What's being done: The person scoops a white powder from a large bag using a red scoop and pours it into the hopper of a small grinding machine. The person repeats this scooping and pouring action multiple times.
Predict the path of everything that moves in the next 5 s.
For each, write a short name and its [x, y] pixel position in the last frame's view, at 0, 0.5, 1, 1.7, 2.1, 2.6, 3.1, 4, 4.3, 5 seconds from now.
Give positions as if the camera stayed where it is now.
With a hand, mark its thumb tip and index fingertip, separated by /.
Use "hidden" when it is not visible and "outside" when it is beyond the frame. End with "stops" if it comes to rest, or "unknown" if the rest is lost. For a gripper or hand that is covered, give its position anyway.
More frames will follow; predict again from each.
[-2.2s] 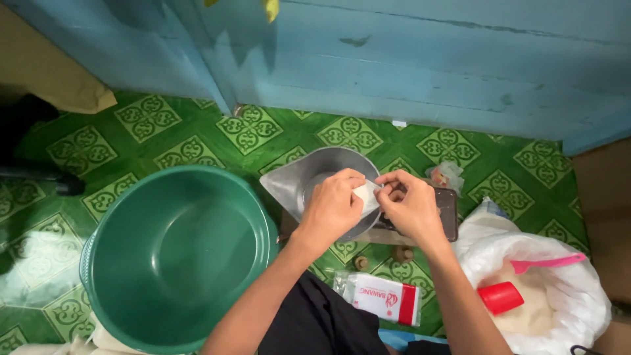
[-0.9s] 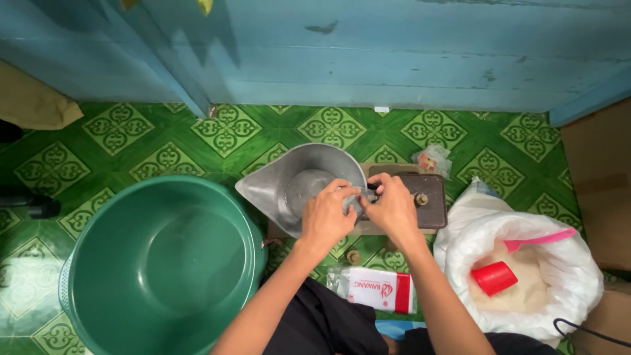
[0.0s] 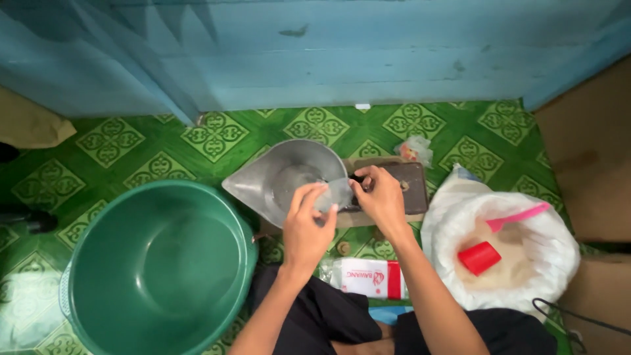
red plastic scoop cup: [479, 258] [490, 255] [473, 254] [505, 251] [521, 255] [541, 253] [546, 242] [380, 175] [363, 177] [363, 176]
left hand: [334, 209]/[327, 189] [345, 334]/[340, 312] [362, 314]/[349, 298] [353, 308]/[344, 292] [319, 296]/[308, 283] [321, 296]/[311, 283] [322, 296]/[313, 284] [326, 292]/[318, 280] stops
right hand: [353, 183]/[359, 177] [459, 258]/[465, 247] [474, 271]/[490, 247] [509, 263]/[530, 246] [533, 270]/[554, 255] [553, 270]/[576, 254] [561, 260]/[582, 241] [373, 201]/[399, 155] [355, 202]/[375, 157] [352, 203]/[374, 160]

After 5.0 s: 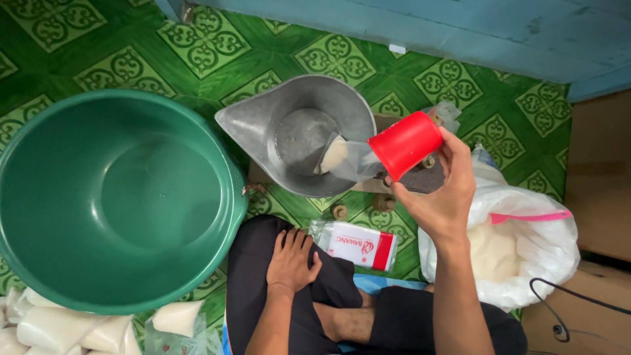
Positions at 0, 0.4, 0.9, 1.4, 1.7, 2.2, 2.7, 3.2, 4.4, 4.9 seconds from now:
red plastic scoop cup: [405, 144] [403, 145] [397, 149] [396, 147] [396, 146] [429, 163] [545, 259] [514, 251] [490, 237] [528, 256]
right hand: [390, 178]/[439, 130] [385, 181]/[441, 131] [381, 184]/[435, 134] [380, 180]/[432, 134] [381, 180]/[433, 134] [428, 190]/[459, 149] [535, 268]/[578, 268] [501, 259]/[536, 250] [478, 246]/[486, 240] [525, 265]/[547, 261]

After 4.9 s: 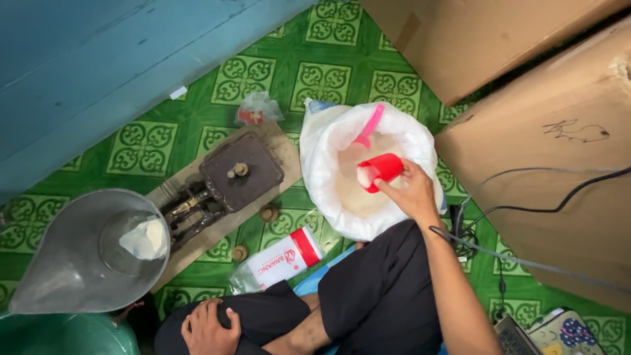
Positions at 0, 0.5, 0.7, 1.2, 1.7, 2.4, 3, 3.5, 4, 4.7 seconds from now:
red plastic scoop cup: [380, 172] [389, 171] [382, 169] [288, 182] [146, 224] [98, 246] [99, 245] [101, 244] [94, 247] [89, 252]
right hand: [378, 184]/[401, 160] [390, 183]/[409, 159] [385, 179]/[403, 154] [295, 192]/[306, 158] [149, 241]/[157, 190] [121, 271]/[92, 219] [122, 275]/[95, 217] [126, 272]/[95, 218] [122, 272]/[81, 225] [120, 275]/[73, 230]

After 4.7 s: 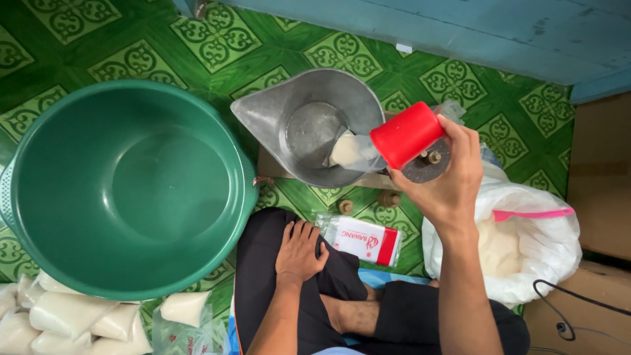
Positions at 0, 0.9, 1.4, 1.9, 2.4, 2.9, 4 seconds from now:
red plastic scoop cup: [407, 134] [465, 187] [531, 253] [498, 244] [489, 236] [514, 235] [535, 253]
right hand: [390, 167]/[441, 115] [474, 205]/[488, 172] [510, 257]/[551, 255] [494, 247]/[520, 246] [473, 236]/[497, 235] [495, 238]/[528, 240] [540, 259]/[546, 256]

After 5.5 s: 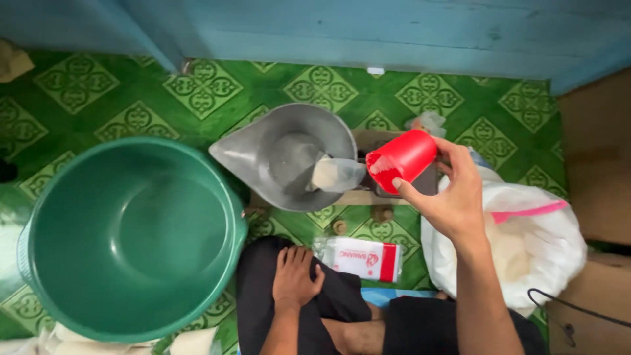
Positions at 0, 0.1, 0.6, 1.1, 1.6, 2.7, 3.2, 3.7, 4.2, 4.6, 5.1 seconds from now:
red plastic scoop cup: [401, 161] [390, 157] [371, 156] [371, 156] [370, 157] [378, 161] [366, 161] stops
right hand: [400, 183]/[427, 140] [386, 182]/[416, 137] [367, 186]/[393, 139] [367, 185]/[395, 137] [367, 187]/[393, 140] [375, 185]/[403, 144] [361, 189]/[389, 144] stops

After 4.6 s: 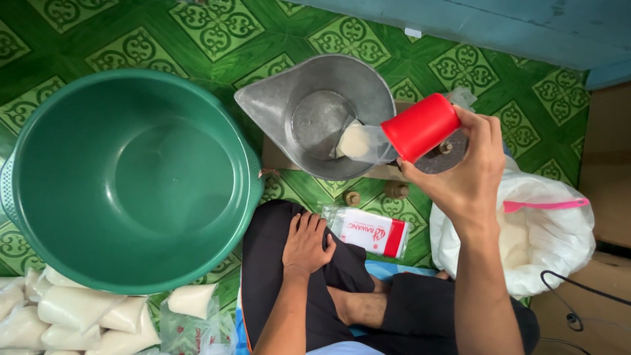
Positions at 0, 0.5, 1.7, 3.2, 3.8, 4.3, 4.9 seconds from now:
red plastic scoop cup: [420, 127] [421, 127] [423, 127] [528, 238] [516, 225] [506, 223] [535, 239]
right hand: [407, 158]/[457, 111] [407, 158]/[460, 112] [404, 162]/[461, 112] [522, 243]/[545, 234] [501, 223]/[523, 229] [489, 228]/[510, 220] [536, 242]/[536, 239]

